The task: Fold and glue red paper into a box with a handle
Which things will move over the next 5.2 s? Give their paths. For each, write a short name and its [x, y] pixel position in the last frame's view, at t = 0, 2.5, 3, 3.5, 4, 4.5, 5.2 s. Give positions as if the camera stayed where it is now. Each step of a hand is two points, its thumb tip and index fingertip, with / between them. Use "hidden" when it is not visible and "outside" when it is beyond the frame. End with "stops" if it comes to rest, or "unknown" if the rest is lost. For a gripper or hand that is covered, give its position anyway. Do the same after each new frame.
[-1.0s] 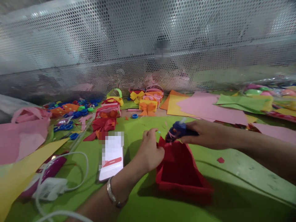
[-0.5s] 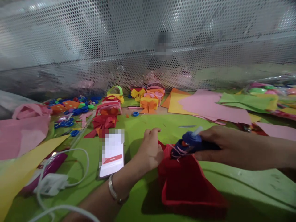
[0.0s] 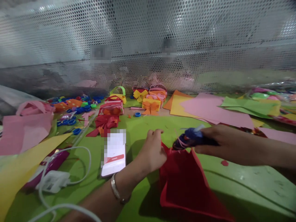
red paper box: [187, 185] [205, 181] [203, 183] [195, 177] [195, 175] [193, 178] [192, 176]
blue hot glue gun: [192, 139] [220, 151] [232, 142] [244, 134] stops
left hand: [160, 151]/[164, 132] [190, 178]/[181, 172] [200, 180]/[181, 170] [152, 143]/[152, 149] [166, 159]/[167, 165] [183, 176]/[172, 163] [175, 172]/[175, 159]
right hand: [191, 145]/[197, 150] [212, 152]/[219, 160] unknown

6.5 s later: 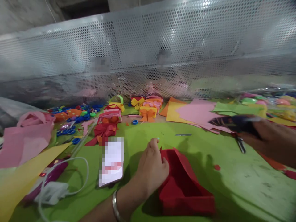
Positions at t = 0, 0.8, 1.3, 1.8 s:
blue hot glue gun: [240, 124] [184, 144] [192, 137] [195, 139]
left hand: [162, 159]/[158, 142] [158, 163]/[164, 155] [162, 160]/[164, 156] [160, 156]/[162, 157]
right hand: [236, 134]/[238, 132] [184, 155]/[178, 147] [191, 147]/[193, 146] [193, 149]/[197, 148]

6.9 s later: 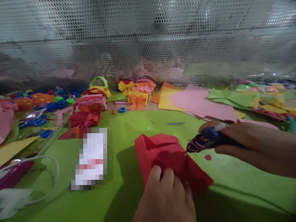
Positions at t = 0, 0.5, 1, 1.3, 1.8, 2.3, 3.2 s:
red paper box: [170, 162] [169, 161] [165, 157] [164, 155] [158, 148] [161, 158] [160, 137]
blue hot glue gun: [210, 138] [210, 141] [222, 116] stops
left hand: [182, 183]/[180, 192] [183, 179]/[180, 193] [181, 175]/[182, 173] [173, 174]/[178, 166] [164, 163]/[172, 159] [156, 136]/[160, 131] [158, 144]/[155, 133]
right hand: [214, 150]/[212, 151] [212, 154]/[211, 152] [222, 124]/[218, 108] [201, 165]/[180, 134] [179, 146]/[172, 129] [180, 153]/[170, 128] [174, 138]/[165, 132]

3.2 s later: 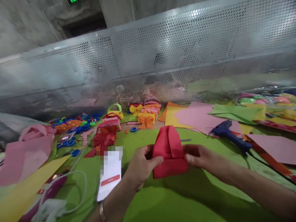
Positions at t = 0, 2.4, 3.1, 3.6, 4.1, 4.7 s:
red paper box: [169, 153] hidden [181, 161] [178, 170] [181, 172] [182, 178]
left hand: [167, 159]/[164, 149] [160, 160]/[169, 151] [171, 157]/[171, 158] [167, 167]/[163, 170] [166, 161]/[165, 165] [157, 163]/[169, 165]

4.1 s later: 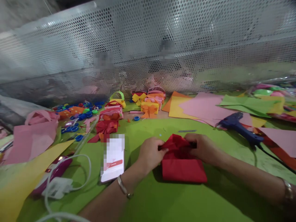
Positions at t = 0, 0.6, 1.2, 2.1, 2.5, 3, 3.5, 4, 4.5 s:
red paper box: [182, 160] [183, 167] [184, 167] [183, 165] [183, 167] [183, 161] [179, 160] [176, 153] [174, 146]
left hand: [168, 150]/[166, 153] [159, 152]/[170, 154] [168, 157]/[172, 157] [159, 153]/[171, 153] [168, 155]/[171, 158] [166, 151]/[175, 145] [162, 149]/[175, 147] [165, 158]/[169, 138] [165, 150]/[163, 127]
right hand: [183, 149]/[186, 152] [184, 148]/[181, 155] [187, 153]/[181, 158] [190, 148]/[183, 154] [188, 153]/[183, 160] [187, 149]/[180, 150] [193, 149]/[179, 147] [194, 155]/[179, 154] [182, 149]/[178, 134]

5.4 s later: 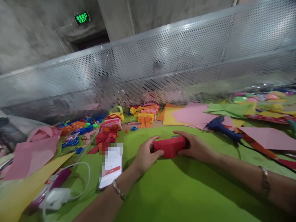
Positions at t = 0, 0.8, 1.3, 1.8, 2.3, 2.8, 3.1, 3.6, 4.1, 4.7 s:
red paper box: [170, 147] [167, 147] [171, 145] [172, 149] [174, 147] [173, 150] [178, 158] [177, 163] [177, 164] [179, 167]
left hand: [164, 153]/[160, 136] [163, 154]/[162, 143] [167, 156]/[163, 132] [165, 149]/[166, 138] [164, 155]/[167, 140] [163, 140]/[164, 140] [165, 148]/[168, 146] [169, 153]/[172, 149] [164, 149]/[168, 151] [166, 150]/[168, 152]
right hand: [179, 152]/[172, 134] [178, 148]/[168, 142] [178, 147]/[172, 138] [177, 149]/[172, 137] [177, 143]/[173, 133] [176, 142]/[172, 138] [176, 139]/[177, 144] [172, 144]/[174, 145] [175, 151]/[174, 156] [174, 151]/[172, 155]

